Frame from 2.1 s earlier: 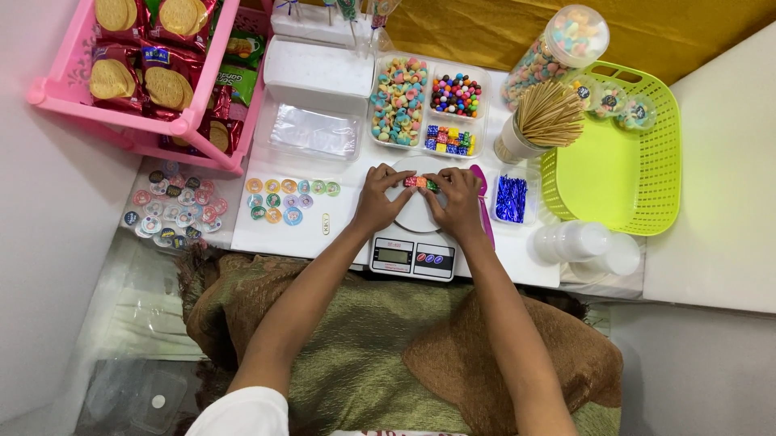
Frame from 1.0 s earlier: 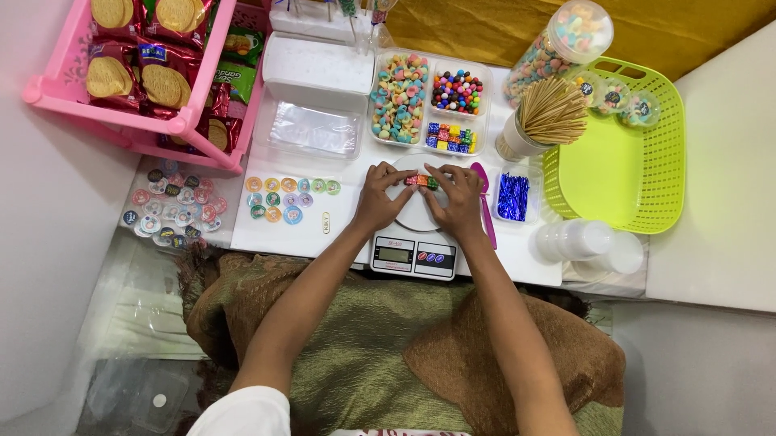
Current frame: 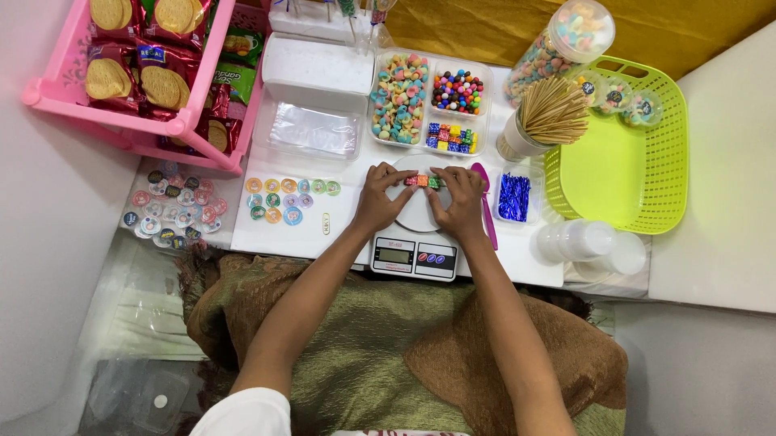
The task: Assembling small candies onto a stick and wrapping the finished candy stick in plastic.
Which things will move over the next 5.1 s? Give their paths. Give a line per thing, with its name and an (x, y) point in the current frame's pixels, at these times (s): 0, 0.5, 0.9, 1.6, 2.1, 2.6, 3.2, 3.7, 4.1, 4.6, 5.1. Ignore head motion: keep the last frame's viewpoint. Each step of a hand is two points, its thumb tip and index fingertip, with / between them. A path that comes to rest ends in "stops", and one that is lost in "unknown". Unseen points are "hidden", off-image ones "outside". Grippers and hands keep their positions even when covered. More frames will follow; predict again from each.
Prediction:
left hand: (416, 188)/(417, 173) (418, 188)/(417, 173) (416, 188)/(417, 174) (417, 189)/(416, 171) (417, 189)/(416, 174) (418, 190)/(416, 171) (418, 189)/(414, 169) (418, 192)/(414, 173) (419, 193)/(415, 175) (420, 193)/(416, 173) (410, 172)/(405, 159)

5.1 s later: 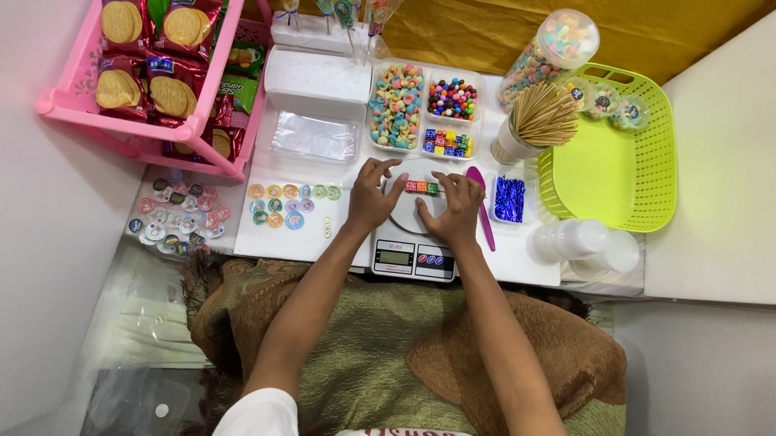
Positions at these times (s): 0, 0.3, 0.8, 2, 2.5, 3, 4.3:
small clear plastic bag: hidden hidden (323, 136) (423, 196) (426, 200) (425, 197) (426, 183)
left hand: (406, 177)/(401, 165) (329, 132)/(321, 119) (312, 146)/(305, 139) (413, 182)/(429, 178) (425, 232)/(426, 163) (416, 184)/(425, 178) (420, 181)/(413, 166)
right hand: (416, 199)/(432, 173) (415, 199)/(433, 170) (417, 198)/(432, 172) (438, 191)/(437, 189) (440, 187)/(444, 201) (444, 186)/(447, 199) (436, 193)/(437, 194)

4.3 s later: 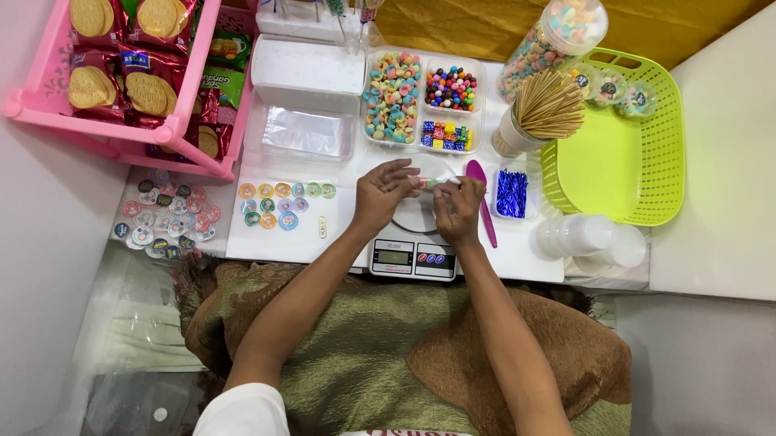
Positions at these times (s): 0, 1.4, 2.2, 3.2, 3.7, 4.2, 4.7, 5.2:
small clear plastic bag: (424, 179) (414, 178) (415, 181) (404, 182) (402, 168) (399, 174) (402, 167) (399, 176)
left hand: (419, 178)/(411, 161) (422, 185)/(422, 173) (422, 178)/(417, 159) (391, 157)/(401, 154) (395, 154)/(393, 140) (378, 145)/(379, 179) (383, 152)/(382, 155) (383, 148)/(389, 151)
right hand: (435, 189)/(436, 190) (418, 202)/(435, 173) (424, 195)/(424, 183) (411, 205)/(422, 178) (414, 202)/(424, 176) (413, 203)/(421, 184) (416, 199)/(427, 175) (409, 208)/(416, 191)

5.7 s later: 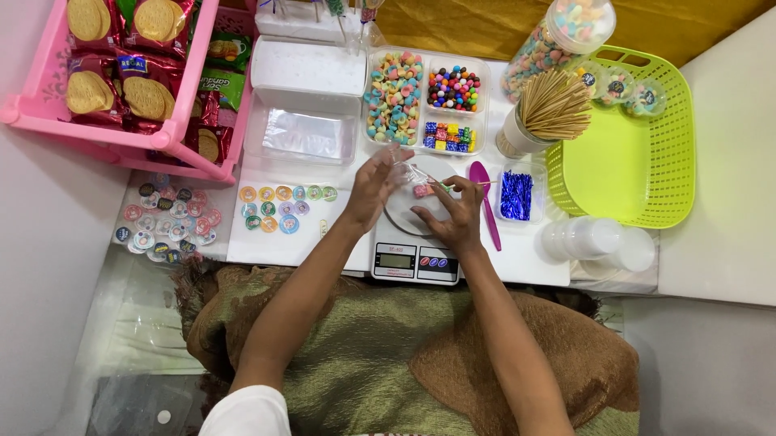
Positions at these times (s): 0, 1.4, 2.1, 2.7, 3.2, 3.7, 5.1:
stick with red, orange and green dice candies: (429, 189) (432, 187) (433, 191) (430, 187) (424, 184) stops
small clear plastic bag: (403, 170) (375, 165) (382, 165) (402, 175) (414, 179) (415, 183) (423, 187)
left hand: (388, 154)/(399, 143) (377, 151)/(384, 139) (373, 149)/(380, 135) (425, 179)/(421, 170) (431, 181)/(436, 172) (432, 196)/(431, 197) (419, 173)/(426, 149)
right hand: (413, 207)/(427, 183) (435, 195)/(438, 173) (435, 200)/(440, 185) (429, 198)/(437, 183) (444, 197)/(451, 194) (451, 203)/(446, 189) (436, 205)/(433, 202)

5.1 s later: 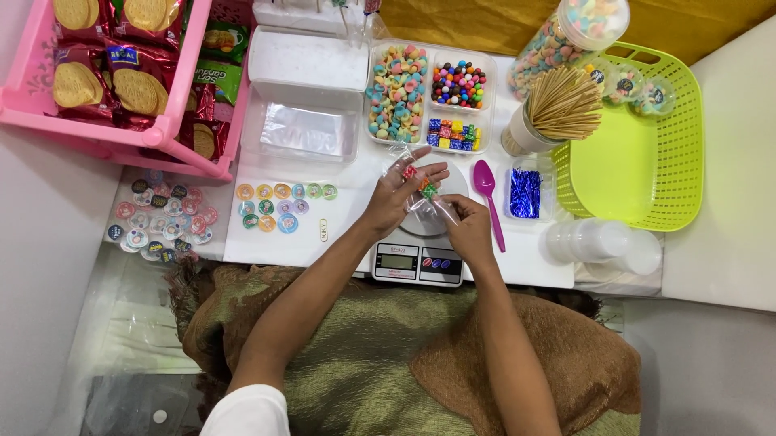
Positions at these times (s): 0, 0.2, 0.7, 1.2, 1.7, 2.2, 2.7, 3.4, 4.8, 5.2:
stick with red, orange and green dice candies: (420, 182) (416, 180) (424, 178) (416, 182) (414, 172) (413, 171) (410, 172) (420, 169) (429, 167) (433, 161)
left hand: (420, 173)/(426, 147) (402, 156)/(428, 148) (414, 164)/(422, 145) (415, 163)/(428, 158) (422, 169)/(433, 161) (423, 170)/(435, 167) (421, 171)/(431, 167) (424, 178)/(427, 190) (427, 185)/(436, 193) (426, 183)/(429, 191)
right hand: (436, 204)/(434, 202) (433, 205)/(428, 205) (435, 200)/(436, 194) (421, 203)/(421, 208) (422, 195)/(421, 204) (412, 204)/(414, 205) (421, 203)/(413, 207) (420, 192)/(416, 190) (433, 159)/(430, 172) (424, 174)/(425, 183)

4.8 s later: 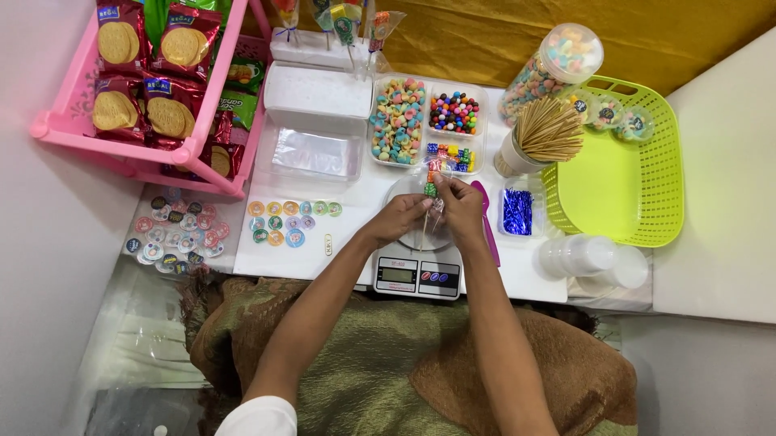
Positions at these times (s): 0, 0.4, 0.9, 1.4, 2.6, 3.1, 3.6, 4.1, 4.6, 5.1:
stick with red, orange and green dice candies: (432, 183) (435, 178) (438, 172) (447, 174) (448, 183) (441, 182) (440, 176) (434, 180) (433, 182) (426, 182)
small clear plastic bag: (429, 197) (431, 191) (435, 180) (444, 182) (444, 194) (437, 194) (437, 193) (431, 196) stops
left hand: (430, 199)/(438, 207) (429, 197)/(432, 206) (423, 183)/(435, 196) (430, 185)/(436, 205) (445, 197)/(443, 204) (430, 201)/(428, 202) (433, 195)/(431, 194) (432, 202)/(430, 201) stops
right hand: (436, 176)/(433, 188) (427, 189)/(428, 198) (430, 184)/(432, 199) (432, 177)/(434, 197) (436, 198)/(445, 208) (430, 203)/(433, 197) (433, 201)/(436, 197) (432, 202)/(435, 197) (429, 203)/(431, 200) (429, 200)/(431, 191)

